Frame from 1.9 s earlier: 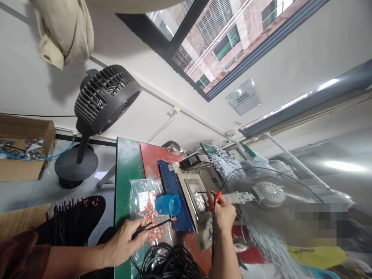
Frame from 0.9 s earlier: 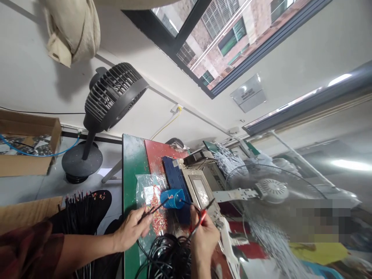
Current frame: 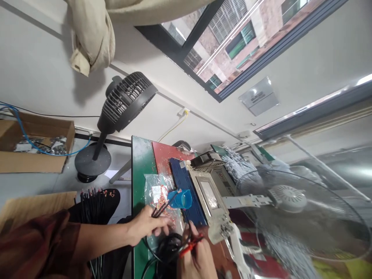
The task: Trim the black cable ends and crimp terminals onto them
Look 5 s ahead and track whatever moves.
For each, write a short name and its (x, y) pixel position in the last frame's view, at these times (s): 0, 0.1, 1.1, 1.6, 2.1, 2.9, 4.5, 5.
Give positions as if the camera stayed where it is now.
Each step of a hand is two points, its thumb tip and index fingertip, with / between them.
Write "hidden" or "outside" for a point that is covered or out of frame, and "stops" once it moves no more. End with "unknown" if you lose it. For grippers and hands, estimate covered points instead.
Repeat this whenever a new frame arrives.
red-handled scissors: (191, 243) (184, 245) hidden hidden hidden (181, 241) (166, 241) (165, 240)
black cable: (160, 211) (161, 210) (148, 207) (147, 208) (146, 207) (152, 217) (147, 206) (147, 206)
left hand: (173, 219)/(170, 227) (175, 219)/(172, 227) (164, 222)/(163, 221) (163, 224)/(163, 222) (164, 226)/(160, 223) (166, 246)/(163, 239) (165, 223)/(161, 213) (165, 223)/(162, 214)
right hand: (187, 235)/(190, 223) (181, 241)/(182, 228) unknown

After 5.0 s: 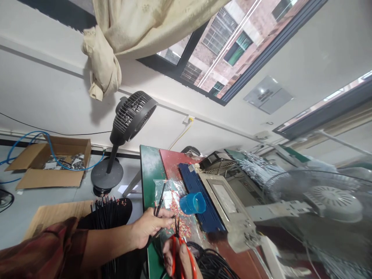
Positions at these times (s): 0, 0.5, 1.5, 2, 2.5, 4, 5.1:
red-handled scissors: (178, 243) (177, 243) (171, 245) hidden hidden (181, 239) (195, 241)
black cable: (158, 208) (157, 208) (154, 207) (162, 220) (158, 217) (158, 204) (162, 214)
left hand: (175, 222)/(174, 217) (174, 222)/(173, 217) (173, 218)/(172, 214) (171, 209)/(170, 219) (177, 230)/(170, 231) (179, 214)/(171, 218) (182, 235)/(179, 234)
right hand: (162, 250)/(163, 252) (174, 248)/(166, 251) (159, 239)/(158, 240) unknown

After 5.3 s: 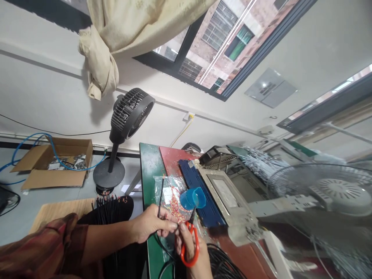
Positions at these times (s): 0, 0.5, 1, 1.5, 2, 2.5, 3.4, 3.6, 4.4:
left hand: (179, 227)/(176, 230) (180, 231)/(177, 234) (178, 222)/(174, 227) (178, 227)/(170, 232) (178, 229)/(172, 235) (177, 222)/(169, 231) (177, 219)/(169, 228) (177, 221)/(170, 229) (177, 229)/(168, 236)
right hand: (181, 223)/(179, 238) (183, 229)/(182, 246) (176, 225)/(175, 241) (182, 226)/(182, 235) (180, 227)/(181, 234) (179, 226)/(179, 235) (181, 223)/(178, 239) (182, 222)/(179, 236) (179, 226)/(181, 236)

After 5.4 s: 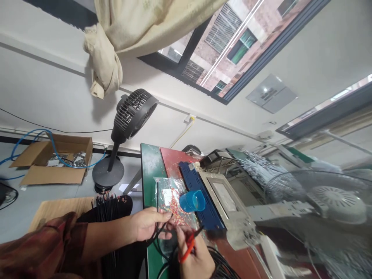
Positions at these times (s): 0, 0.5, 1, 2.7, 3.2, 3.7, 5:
red-handled scissors: (191, 243) (177, 240) hidden (246, 192) stops
black cable: (157, 217) (155, 209) (154, 209) (165, 208) stops
left hand: (174, 215)/(171, 221) (170, 208)/(170, 218) (168, 210)/(167, 216) (178, 221)/(178, 232) stops
right hand: (178, 230)/(178, 228) (176, 241)/(173, 235) unknown

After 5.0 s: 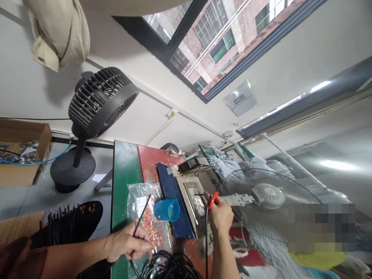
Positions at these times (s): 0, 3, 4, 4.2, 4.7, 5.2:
red-handled scissors: (214, 198) (159, 269) (155, 268) (156, 267) (158, 266) (170, 273)
black cable: (137, 224) (126, 237) (127, 226) (132, 224) (134, 223) (133, 241)
left hand: (151, 246)/(149, 256) (144, 278)/(141, 269) (151, 248)/(145, 244) (155, 248)/(146, 244) (152, 243)/(149, 242) (155, 269)/(154, 260)
right hand: (207, 192)/(206, 198) (146, 262)/(145, 241) (144, 277)/outside (148, 268)/outside (148, 262)/outside (159, 262)/(156, 272)

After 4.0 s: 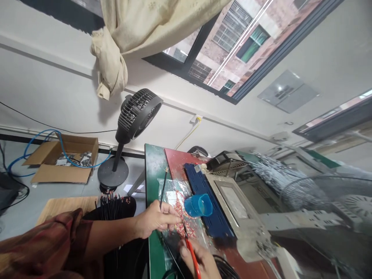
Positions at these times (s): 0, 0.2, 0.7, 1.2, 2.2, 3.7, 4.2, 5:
red-handled scissors: (189, 245) (190, 245) (192, 246) (203, 247) (199, 246) (195, 246) (182, 244) (207, 225)
black cable: (161, 201) (165, 201) (166, 203) (167, 215) (168, 217) (168, 217) (163, 221) (163, 201)
left hand: (183, 219)/(178, 221) (186, 221)/(179, 222) (184, 221)/(181, 222) (187, 237)/(187, 236) (189, 232)/(181, 237) (187, 235)/(180, 239) (178, 215)/(175, 219) (170, 200)/(174, 202)
right hand: (179, 246)/(180, 257) (181, 241)/(185, 258) (181, 237)/(188, 259) (191, 233)/(190, 247) (192, 234)/(188, 249) (188, 234)/(185, 251) (182, 242)/(176, 227) unknown

